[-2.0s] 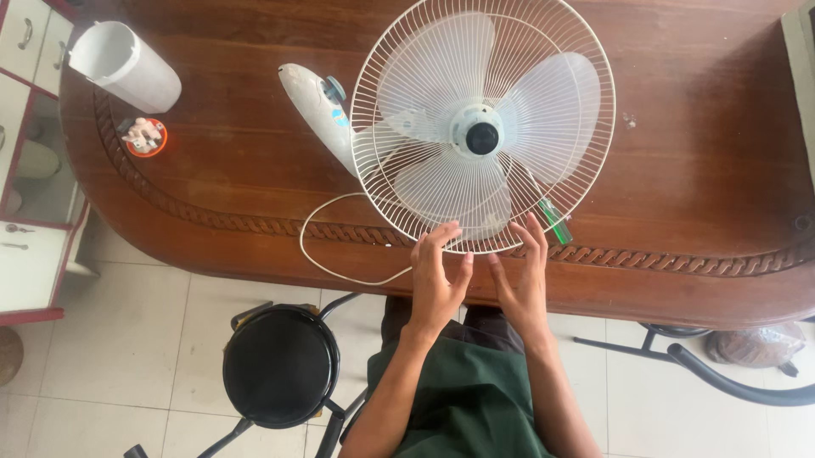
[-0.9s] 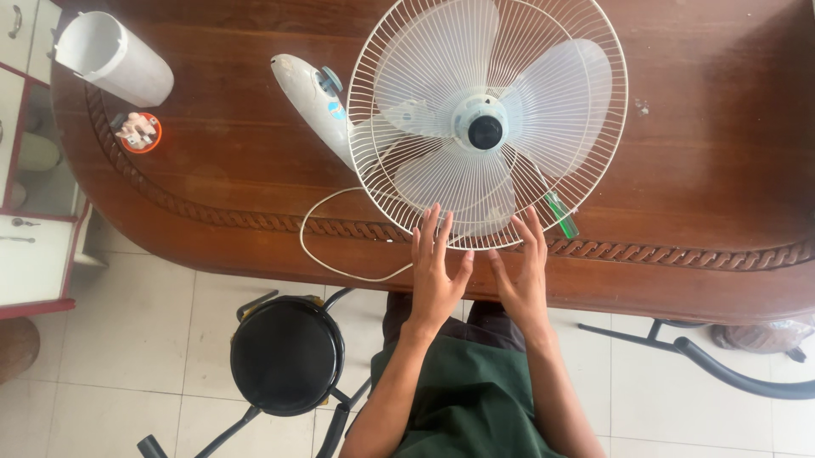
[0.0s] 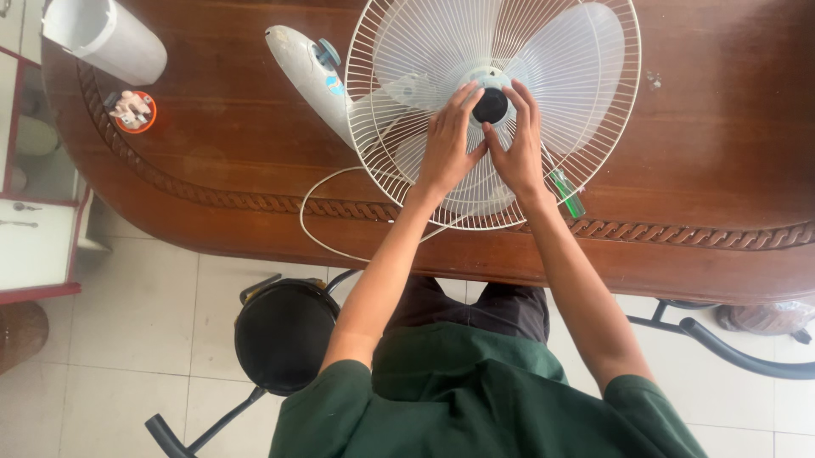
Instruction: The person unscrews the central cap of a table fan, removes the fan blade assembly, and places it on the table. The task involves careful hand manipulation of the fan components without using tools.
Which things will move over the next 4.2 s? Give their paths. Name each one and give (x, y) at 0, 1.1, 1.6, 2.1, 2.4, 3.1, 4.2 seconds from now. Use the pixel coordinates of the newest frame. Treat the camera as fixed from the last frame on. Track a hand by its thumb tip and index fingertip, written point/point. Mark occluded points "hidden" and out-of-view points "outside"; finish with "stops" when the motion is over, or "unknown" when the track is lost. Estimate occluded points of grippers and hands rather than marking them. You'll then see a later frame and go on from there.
left hand: (495, 141)/(479, 90) (498, 123)/(479, 92) (505, 125)/(478, 81) stops

